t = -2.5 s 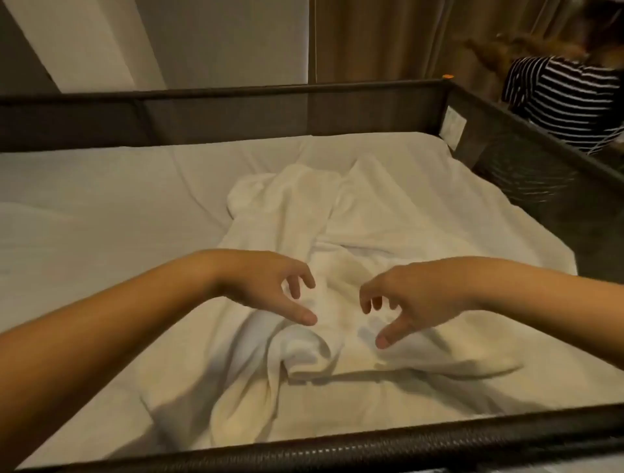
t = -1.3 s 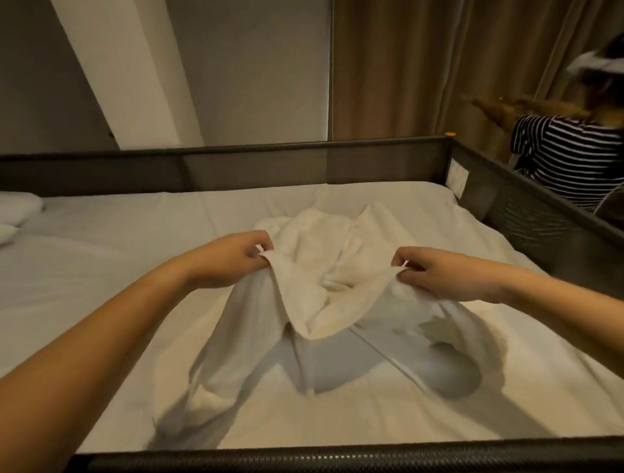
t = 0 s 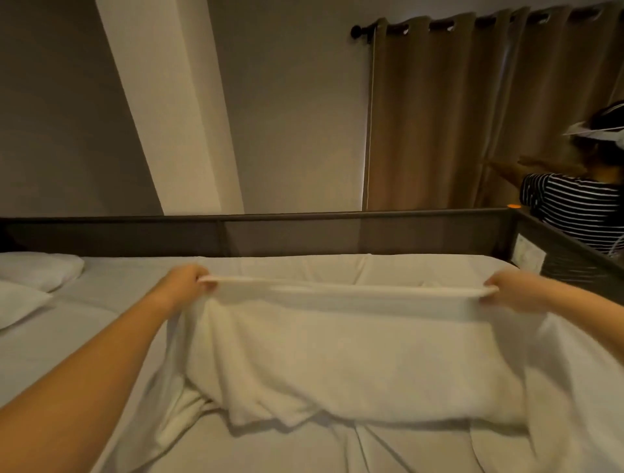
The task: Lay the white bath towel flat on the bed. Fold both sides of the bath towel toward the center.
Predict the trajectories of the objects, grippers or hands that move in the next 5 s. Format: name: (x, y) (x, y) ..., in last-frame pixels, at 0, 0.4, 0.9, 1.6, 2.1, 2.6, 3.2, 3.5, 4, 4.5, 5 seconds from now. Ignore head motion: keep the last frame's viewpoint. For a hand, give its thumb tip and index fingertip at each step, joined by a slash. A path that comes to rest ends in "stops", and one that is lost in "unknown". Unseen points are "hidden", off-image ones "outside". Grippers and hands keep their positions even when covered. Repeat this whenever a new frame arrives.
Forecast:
white bath towel: (351, 346) (333, 156) (333, 339) (328, 407) (346, 399) (346, 399) (346, 399) (438, 394) (439, 408) (419, 402) (339, 390)
left hand: (213, 284)/(213, 291) (99, 40)/(109, 38) (157, 400)/(179, 384) outside outside (419, 341)/(408, 325) (444, 293)/(437, 280) (441, 285)/(430, 276) (437, 296)/(434, 291) (386, 246)/(391, 244) (308, 249)/(310, 243)
right hand: (486, 302)/(488, 301) (572, 42)/(574, 28) (547, 432)/(552, 439) outside outside (577, 443)/(556, 425) (568, 433)/(535, 400) (561, 412)/(623, 446) outside (557, 414)/(552, 424) (416, 409)/(427, 421)

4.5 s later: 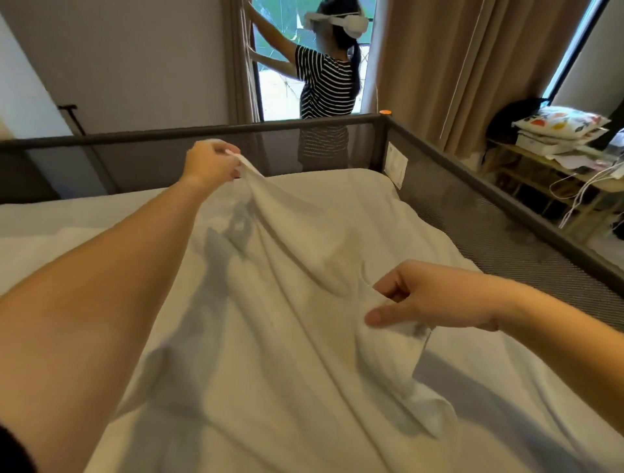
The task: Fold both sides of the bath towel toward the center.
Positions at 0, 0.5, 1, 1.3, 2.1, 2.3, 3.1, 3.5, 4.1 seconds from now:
white bath towel: (278, 322) (194, 330) (101, 351) (84, 330) (110, 329) (122, 333) (165, 320) (139, 329) (139, 329)
left hand: (235, 160)/(241, 157) (119, 171)/(121, 163) outside outside outside outside outside outside outside
right hand: (366, 315)/(363, 325) (210, 350)/(237, 355) outside outside outside outside outside outside (121, 385)/(125, 377)

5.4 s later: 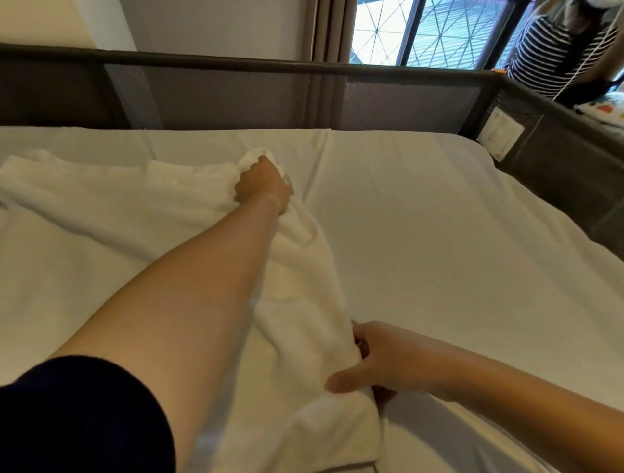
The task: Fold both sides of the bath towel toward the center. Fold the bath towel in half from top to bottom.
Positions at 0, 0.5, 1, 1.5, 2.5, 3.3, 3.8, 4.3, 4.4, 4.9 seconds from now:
white bath towel: (137, 244) (246, 314) (280, 312) (337, 301) (420, 314) (387, 286) (387, 286) (385, 289) (388, 290) (378, 282)
left hand: (288, 183)/(264, 169) (270, 124)/(267, 130) (318, 139)/(324, 143) (388, 129)/(388, 138) (497, 180)/(473, 164) (341, 184)/(321, 169) (218, 202)/(212, 200) (262, 192)/(246, 194) (264, 192)/(246, 191) (235, 162)/(232, 161)
right hand: (326, 386)/(325, 359) (388, 443)/(375, 421) (504, 435)/(470, 412) outside/(603, 428) outside (525, 365)/(491, 322) (301, 381)/(309, 354) (250, 414)/(279, 397) (259, 408)/(278, 400) (216, 390)/(243, 396)

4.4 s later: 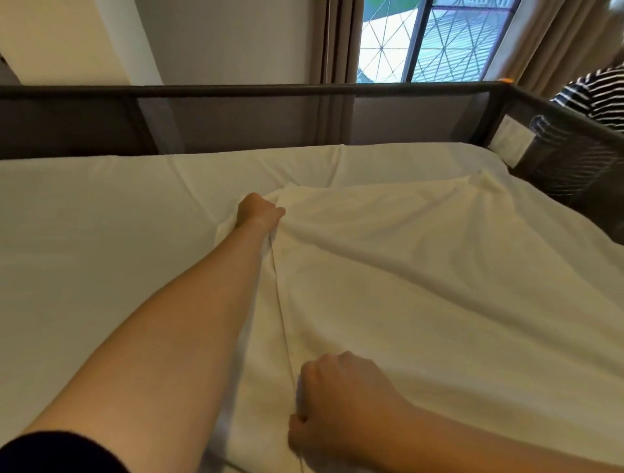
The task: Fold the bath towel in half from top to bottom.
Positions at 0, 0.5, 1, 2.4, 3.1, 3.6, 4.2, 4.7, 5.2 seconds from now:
white bath towel: (409, 297) (401, 289) (380, 292) (457, 352) (446, 344) (442, 338) (432, 332) (468, 359) (461, 360)
left hand: (285, 208)/(267, 207) (258, 181)/(255, 180) (222, 209)/(222, 212) outside/(313, 454) outside/(342, 464) outside/(316, 453) outside/(311, 454) outside outside
right hand: (296, 411)/(312, 405) (259, 392)/(283, 399) (228, 404)/(216, 400) outside outside outside outside outside outside

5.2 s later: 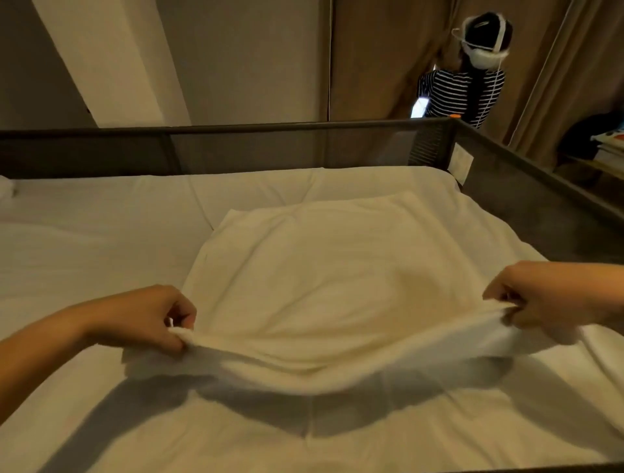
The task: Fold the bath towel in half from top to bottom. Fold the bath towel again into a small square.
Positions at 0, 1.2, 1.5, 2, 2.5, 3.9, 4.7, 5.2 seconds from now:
white bath towel: (331, 293) (328, 248) (326, 250) (331, 245) (331, 245) (316, 237) (345, 241) (266, 235)
left hand: (181, 354)/(178, 351) (230, 205)/(232, 203) (230, 215)/(227, 202) (294, 230)/(288, 211) (301, 238)/(295, 222) (420, 215)/(434, 215) (348, 164)/(360, 164) (245, 168)/(253, 166)
right hand: (506, 323)/(491, 323) (411, 185)/(408, 187) (404, 199)/(409, 183) (369, 224)/(372, 212) (388, 234)/(391, 220) (442, 260)/(464, 258) (391, 213)/(395, 215) (256, 213)/(266, 212)

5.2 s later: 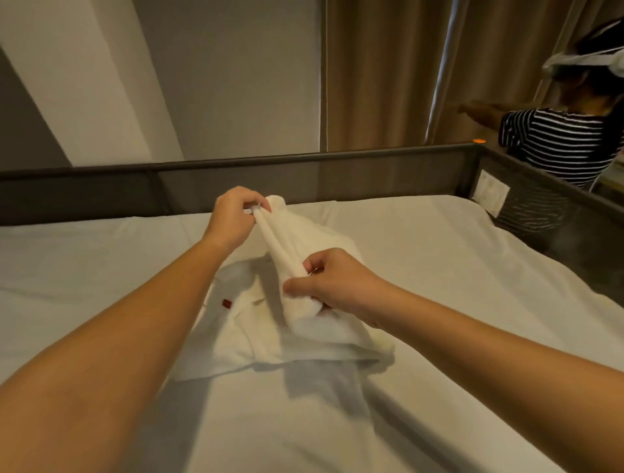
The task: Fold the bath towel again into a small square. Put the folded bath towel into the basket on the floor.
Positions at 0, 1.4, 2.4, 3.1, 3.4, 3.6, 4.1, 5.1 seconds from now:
white bath towel: (293, 307) (268, 307) (274, 306) (274, 306) (274, 307) (271, 307) (275, 303) outside
left hand: (257, 216)/(268, 214) (210, 265)/(213, 265) (239, 278)/(218, 271) (247, 285)/(234, 268) (250, 290)/(235, 269) (252, 296)/(239, 270) (248, 289)/(239, 260) outside
right hand: (285, 291)/(299, 289) (238, 309)/(225, 311) (302, 276)/(329, 258) (302, 284)/(320, 257) (298, 290)/(316, 260) (287, 298)/(305, 261) (306, 284)/(313, 249) outside

